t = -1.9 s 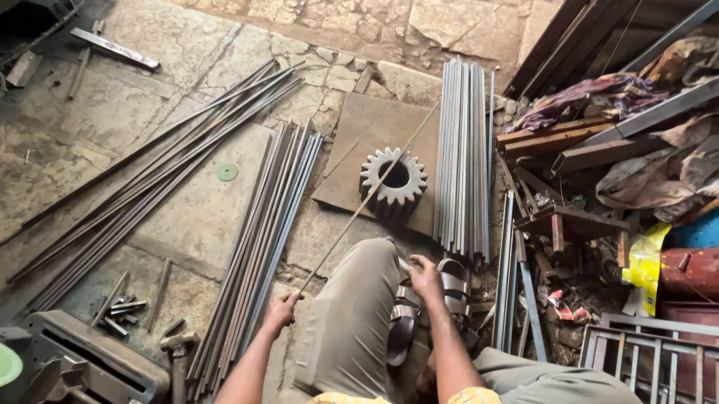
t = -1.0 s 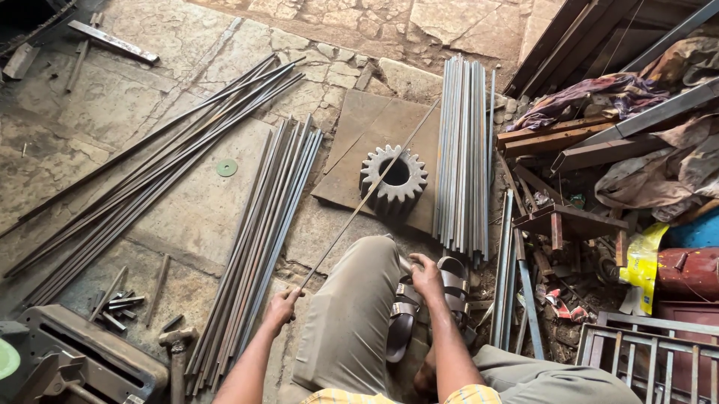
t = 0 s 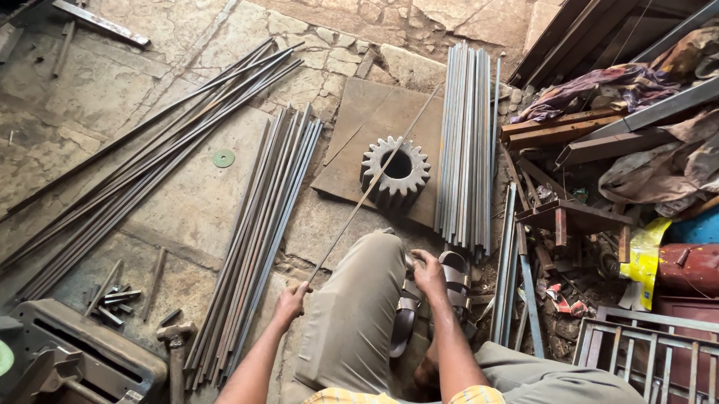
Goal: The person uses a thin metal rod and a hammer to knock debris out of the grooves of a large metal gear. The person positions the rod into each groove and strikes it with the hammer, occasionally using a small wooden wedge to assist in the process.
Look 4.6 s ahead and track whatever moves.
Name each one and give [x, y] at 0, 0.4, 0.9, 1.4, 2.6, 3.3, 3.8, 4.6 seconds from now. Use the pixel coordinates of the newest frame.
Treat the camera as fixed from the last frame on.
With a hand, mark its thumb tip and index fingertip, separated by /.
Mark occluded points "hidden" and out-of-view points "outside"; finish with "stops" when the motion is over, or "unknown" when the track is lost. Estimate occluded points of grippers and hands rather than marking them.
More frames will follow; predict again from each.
thin metal rod: [373, 184] [379, 168] [405, 142] [417, 117] [390, 139] [391, 147] [395, 132] [385, 150]
metal hammer: [408, 257] [387, 236] [411, 262] [379, 238] [380, 240] [432, 163] [377, 199] [410, 211]
left hand: [307, 281]/[312, 290] [321, 258]/[322, 270] [384, 199]/[403, 201] [431, 155]/[440, 162] [348, 232]/[352, 240] [352, 218]/[349, 222] [344, 222]/[342, 226] [354, 225]/[356, 233]
right hand: [415, 262]/[414, 250] [417, 264]/[414, 252] [417, 263]/[414, 253] [417, 264]/[417, 264] [395, 292]/[389, 296] [422, 217]/[420, 217] [394, 221]/[402, 222] [420, 239]/[417, 249]

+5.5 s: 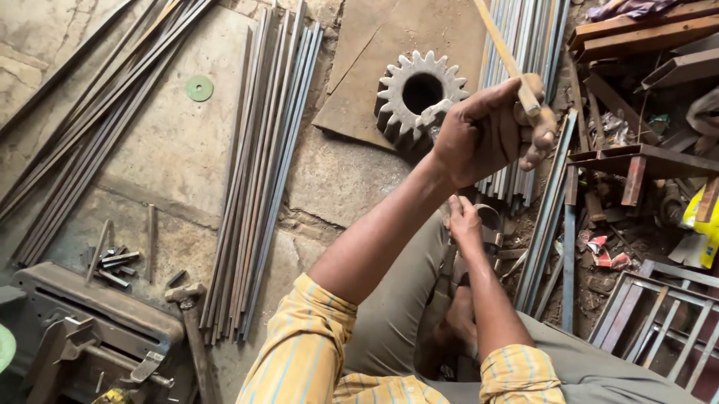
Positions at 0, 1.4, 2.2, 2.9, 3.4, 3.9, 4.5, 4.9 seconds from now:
thin metal rod: [500, 47] [406, 105] [455, 45] [464, 59] [514, 69] hidden hidden hidden
metal hammer: [433, 123] [447, 129] [412, 184] [416, 191] [406, 193] [413, 180] [442, 199] [451, 194]
left hand: [509, 83]/[535, 103] [341, 220]/[343, 233] [390, 137]/[387, 137] [418, 130]/[420, 116] [490, 175]/[490, 147] [445, 133]/[448, 118] [294, 193]/[285, 185] [250, 214]/[242, 210]
right hand: [453, 197]/[446, 204] [455, 175]/[454, 194] [439, 228]/[430, 238] [434, 232]/[428, 233] [430, 230]/[425, 231] [431, 223]/[424, 221] [457, 219]/[452, 210] [461, 196]/[466, 186]

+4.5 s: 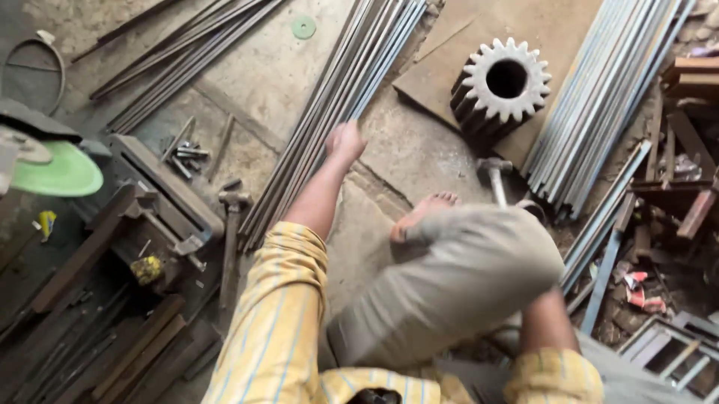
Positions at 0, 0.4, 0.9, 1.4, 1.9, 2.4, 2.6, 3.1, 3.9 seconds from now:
metal hammer: [498, 189] [511, 179] [511, 170] [507, 164] [505, 174] [505, 171] [505, 171] [504, 177] [509, 181]
left hand: [360, 138]/[353, 129] [313, 149]/[308, 143] [323, 166]/[318, 159] [334, 170]/[320, 160] [324, 166]/[316, 155] [309, 163]/[306, 158] [316, 164]/[307, 159] [312, 167]/[307, 161] [333, 170]/[324, 170]
right hand: [507, 211]/[504, 203] [521, 182]/[529, 177] [502, 163]/[519, 162] [502, 160]/[520, 162] [508, 169]/[527, 163] [512, 167]/[525, 166] [512, 166]/[524, 165] [504, 175]/[521, 174] [503, 174]/[522, 179]

